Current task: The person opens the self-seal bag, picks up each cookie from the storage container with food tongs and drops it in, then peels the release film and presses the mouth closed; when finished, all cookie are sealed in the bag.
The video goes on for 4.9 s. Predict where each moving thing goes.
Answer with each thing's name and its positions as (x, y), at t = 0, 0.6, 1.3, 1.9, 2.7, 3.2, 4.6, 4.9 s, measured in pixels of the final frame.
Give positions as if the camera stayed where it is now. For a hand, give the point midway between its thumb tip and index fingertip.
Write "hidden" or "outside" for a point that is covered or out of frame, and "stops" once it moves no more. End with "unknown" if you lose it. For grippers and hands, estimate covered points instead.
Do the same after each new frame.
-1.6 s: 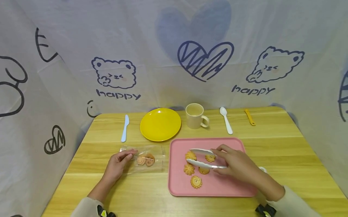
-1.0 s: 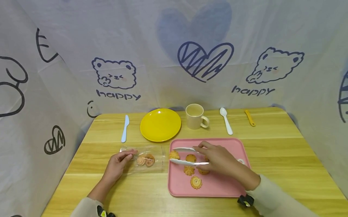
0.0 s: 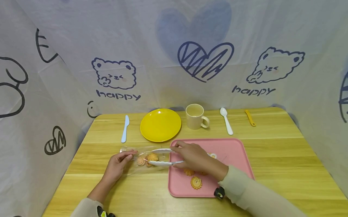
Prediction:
white food tongs: (171, 157) (168, 157) (165, 158) (169, 158) (190, 161) (202, 164) (226, 163) (226, 163)
right hand: (170, 154) (167, 154) (165, 154) (170, 155) (188, 159) (201, 162) (224, 161) (224, 160)

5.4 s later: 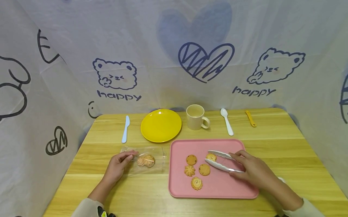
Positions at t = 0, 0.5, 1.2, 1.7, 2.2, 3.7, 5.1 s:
white food tongs: (226, 163) (226, 161) (214, 156) (202, 153) (185, 155) (166, 156) (163, 155)
swirl cookie: (211, 158) (210, 156) (199, 153) (185, 152) (170, 155) (150, 157) (146, 156)
right hand: (225, 160) (224, 159) (213, 154) (199, 152) (184, 153) (164, 154) (162, 153)

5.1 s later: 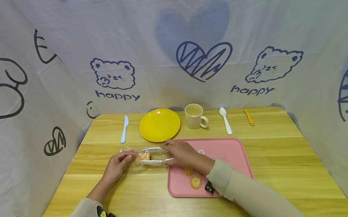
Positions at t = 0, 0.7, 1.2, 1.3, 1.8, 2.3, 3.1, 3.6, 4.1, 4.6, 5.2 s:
white food tongs: (162, 155) (164, 156) (169, 157) (171, 158) (186, 160) (203, 166) (221, 173) (223, 172) (223, 172) (217, 167) (199, 159)
round golden cookie: (203, 169) (203, 169) (203, 169) (203, 169) (203, 169) (203, 169) (203, 169) (203, 169) (204, 167) (199, 163) (180, 157)
right hand: (161, 152) (164, 153) (170, 154) (172, 154) (185, 158) (203, 163) (219, 170) (222, 170) (221, 169) (217, 165) (198, 156)

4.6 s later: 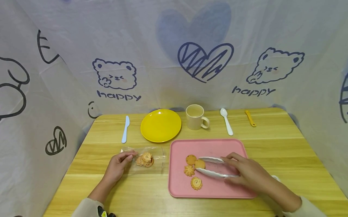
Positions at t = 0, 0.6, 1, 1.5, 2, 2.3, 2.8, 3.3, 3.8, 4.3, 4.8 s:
white food tongs: (218, 168) (200, 159) (186, 156) (175, 156) (171, 155) (170, 156) (174, 156) (183, 155) (196, 155) (206, 157) (211, 158)
round golden cookie: (200, 164) (181, 158) (167, 157) (157, 157) (154, 156) stops
right hand: (218, 166) (199, 157) (185, 154) (174, 153) (170, 152) (170, 152) (174, 154) (181, 153) (193, 154) (204, 156) (207, 156)

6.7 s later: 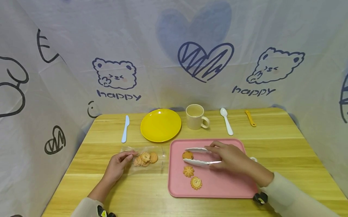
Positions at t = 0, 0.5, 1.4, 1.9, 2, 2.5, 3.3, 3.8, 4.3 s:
white food tongs: (206, 156) (196, 154) (171, 156) (169, 156) (169, 156) (170, 157) (182, 159) (191, 164) (205, 166)
round brown speckled cookie: (188, 156) (178, 154) (154, 157) stops
right hand: (204, 154) (194, 152) (171, 153) (168, 153) (168, 153) (170, 154) (181, 156) (190, 161) (204, 163)

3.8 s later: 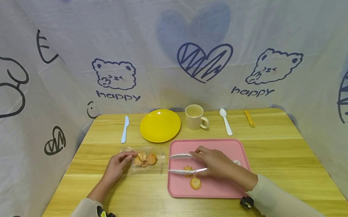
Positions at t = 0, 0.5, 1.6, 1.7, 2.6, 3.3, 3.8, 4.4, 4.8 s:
white food tongs: (191, 164) (204, 166) (208, 168) (208, 168) (206, 162) (206, 164) (201, 162) (183, 156) (173, 156)
flower-shaped cookie: (188, 171) (188, 171) (191, 169) (191, 169) (189, 164) (189, 164) (185, 162) (167, 158) (157, 158)
right hand: (190, 161) (203, 163) (206, 165) (206, 165) (204, 160) (204, 161) (200, 159) (182, 154) (172, 153)

